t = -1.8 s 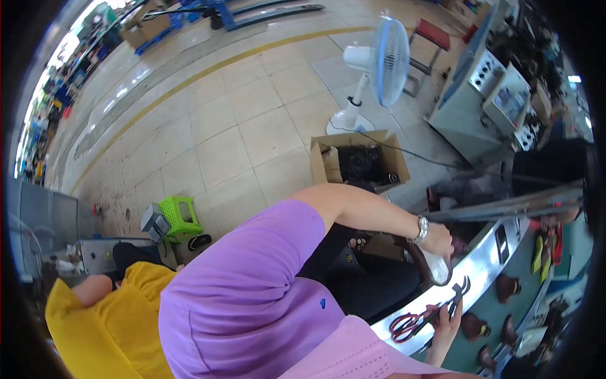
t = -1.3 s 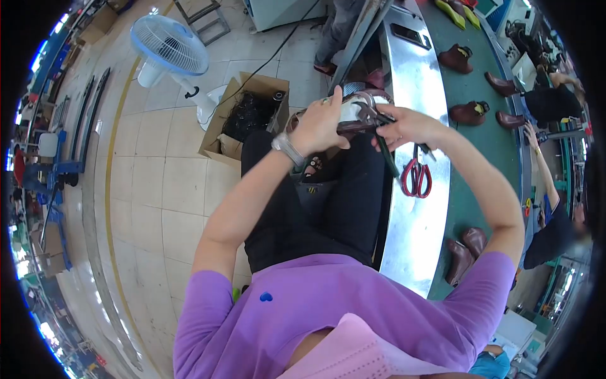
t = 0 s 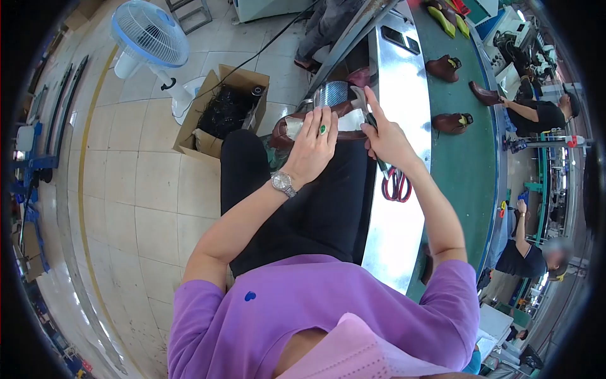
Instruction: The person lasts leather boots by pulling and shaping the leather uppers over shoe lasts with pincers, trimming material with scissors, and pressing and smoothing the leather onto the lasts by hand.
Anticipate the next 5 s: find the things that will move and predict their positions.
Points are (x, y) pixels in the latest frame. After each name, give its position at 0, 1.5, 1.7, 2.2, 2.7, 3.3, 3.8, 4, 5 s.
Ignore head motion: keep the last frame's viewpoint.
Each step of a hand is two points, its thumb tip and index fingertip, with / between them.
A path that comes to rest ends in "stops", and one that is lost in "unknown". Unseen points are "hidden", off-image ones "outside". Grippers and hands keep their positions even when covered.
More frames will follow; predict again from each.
brown leather boot on a last: (322, 128) (336, 118) (329, 120) (329, 120) (307, 171) (299, 160) (309, 192) (308, 190) (307, 198)
green-handled lasting pincers: (373, 131) (328, 119) (322, 114) (332, 99) (356, 162) (404, 202) (404, 212) stops
left hand: (329, 139)/(331, 113) (310, 141)/(301, 101) (295, 146)/(270, 101) (289, 190)/(265, 151) (296, 155)/(296, 147) (299, 203)/(278, 140) (306, 226)/(293, 174) (304, 225)/(294, 173) (321, 232)/(297, 173)
right hand: (365, 127)/(365, 89) (333, 137)/(323, 94) (323, 133)/(319, 89) (339, 113)/(322, 74) (361, 182)/(354, 139) (399, 215)/(412, 199) (382, 203)/(391, 187) (334, 217)/(345, 190) (307, 240)/(323, 199)

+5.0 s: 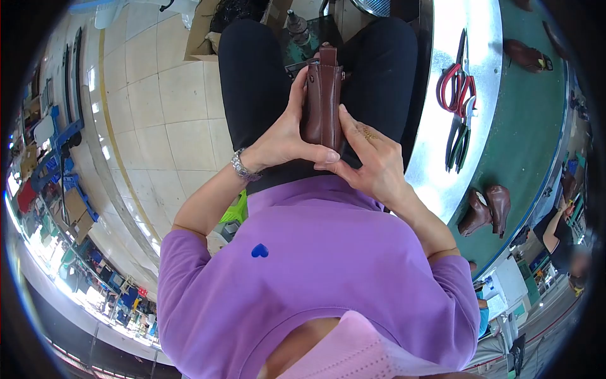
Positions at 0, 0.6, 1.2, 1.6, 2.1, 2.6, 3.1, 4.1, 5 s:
brown leather boot on a last: (323, 102) (315, 106) (371, 66) (520, 148) (512, 167) stops
brown leather boot on a last: (526, 57) (526, 57) (526, 57) (526, 57) (526, 63) (542, 107) (328, 96) (332, 103) (324, 101)
green-handled lasting pincers: (461, 135) (461, 135) (461, 135) (461, 135) (461, 135) (461, 135) (461, 135) (461, 135) (407, 146)
left hand: (336, 157)/(308, 67) (292, 78)/(323, 62) (295, 23)/(321, 11) (290, 41)/(314, 28) (308, 72)/(335, 60) (337, 109)/(340, 61) (327, 150)/(317, 69) (348, 101)/(329, 56) (338, 86)/(325, 71)
right hand: (321, 163)/(343, 106) (317, 168)/(342, 114) (397, 163)/(451, 89) (517, 156)/(533, 175) (526, 57)/(542, 66) unknown

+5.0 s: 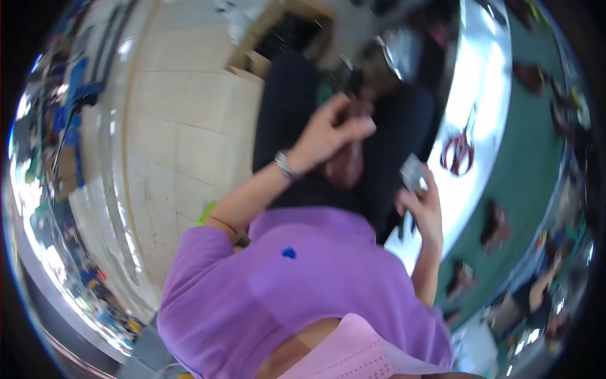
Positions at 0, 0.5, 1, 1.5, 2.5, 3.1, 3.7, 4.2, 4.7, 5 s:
brown leather boot on a last: (347, 142) (344, 159) (343, 162) (340, 147) (345, 148) (353, 136) (308, 97) (326, 105) (328, 108) (342, 104)
green-handled lasting pincers: (410, 192) (371, 205) (367, 198) (367, 177) (377, 195) (379, 181) (409, 235) (426, 151) (368, 22) (388, 42)
left hand: (372, 128)/(363, 115) (360, 136)/(357, 133) (360, 142)/(350, 134) (353, 119)/(350, 122) (347, 117)/(347, 120) (338, 182)/(341, 107) (281, 56)/(307, 63) (340, 55)/(330, 40) (335, 37)/(339, 31) (331, 41)/(330, 29)
right hand: (400, 193)/(411, 165) (361, 190)/(356, 189) (354, 197)/(371, 181) (353, 179)/(373, 168) (352, 180)/(367, 185) (374, 153)/(372, 157) (399, 220)/(402, 225) (418, 153)/(416, 140) (363, 43)/(370, 17) (377, 48)/(379, 36)

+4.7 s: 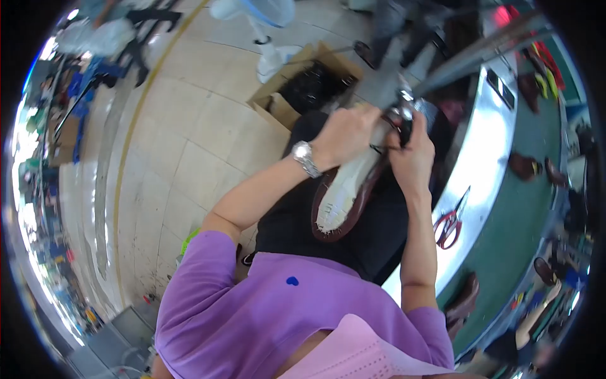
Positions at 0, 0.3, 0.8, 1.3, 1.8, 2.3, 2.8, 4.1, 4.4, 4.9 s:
brown leather boot on a last: (350, 180) (363, 178) (368, 172) (363, 189) (366, 186) (361, 184) (363, 177) (356, 177) (365, 184) (370, 199)
green-handled lasting pincers: (403, 114) (415, 136) (403, 166) (397, 174) (396, 177) (414, 152) (409, 124) (435, 129) (438, 191) (400, 217)
left hand: (373, 122)/(377, 116) (369, 125)/(371, 112) (374, 123)/(386, 112) (375, 122)/(388, 116) (382, 113)/(400, 122) (378, 114)/(390, 119) (378, 119)/(390, 119) (362, 176)/(359, 142) (362, 214)/(368, 155) (343, 234)/(363, 175)
right hand: (395, 133)/(407, 110) (406, 142)/(409, 129) (399, 161)/(387, 155) (389, 171)/(390, 174) (390, 174)/(389, 178) (407, 162)/(418, 149) (397, 138)/(411, 121) (424, 151)/(442, 100) (423, 197)/(429, 167) (358, 240)/(388, 208)

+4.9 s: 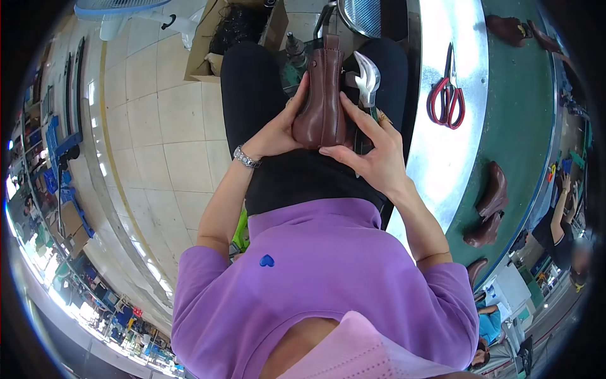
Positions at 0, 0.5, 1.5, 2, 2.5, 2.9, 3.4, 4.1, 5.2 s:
brown leather boot on a last: (321, 98) (313, 100) (308, 109) (322, 98) (311, 111) (317, 113) (314, 114) (301, 94) (308, 112)
green-handled lasting pincers: (366, 102) (357, 106) (346, 108) (364, 101) (355, 121) (371, 165) (369, 156) (442, 160) (432, 166)
left hand: (317, 152)/(305, 76) (323, 152)/(291, 67) (319, 160)/(306, 114) (332, 163)/(307, 97) (314, 87)/(308, 57) (329, 88)/(327, 73) (328, 88)/(322, 74) (286, 53)/(311, 59) (318, 164)/(302, 128)
right hand: (326, 154)/(344, 98) (321, 163)/(332, 105) (314, 162)/(323, 113) (330, 149)/(345, 97) (333, 158)/(349, 106) (365, 167)/(356, 162) (351, 155)/(360, 163) (436, 163)/(446, 152) (299, 110)/(294, 109)

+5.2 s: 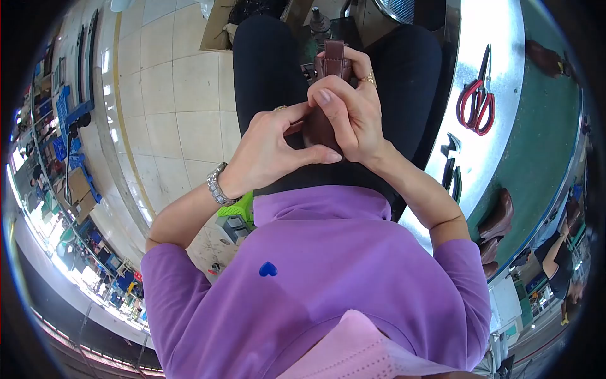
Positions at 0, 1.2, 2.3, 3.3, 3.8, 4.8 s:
brown leather boot on a last: (329, 99) (232, 30) (353, 102) (351, 109) (324, 80) (235, 127)
left hand: (334, 159)/(320, 116) (269, 79)/(182, 6) (333, 168)/(336, 92) (349, 173)/(331, 102) (346, 146)/(279, 54) (275, 128)/(212, 101)
right hand: (318, 98)/(313, 95) (421, 87)/(400, 69) (350, 72)/(372, 38) (355, 76)/(363, 43) (325, 167)/(390, 79) (262, 98)/(188, 72)

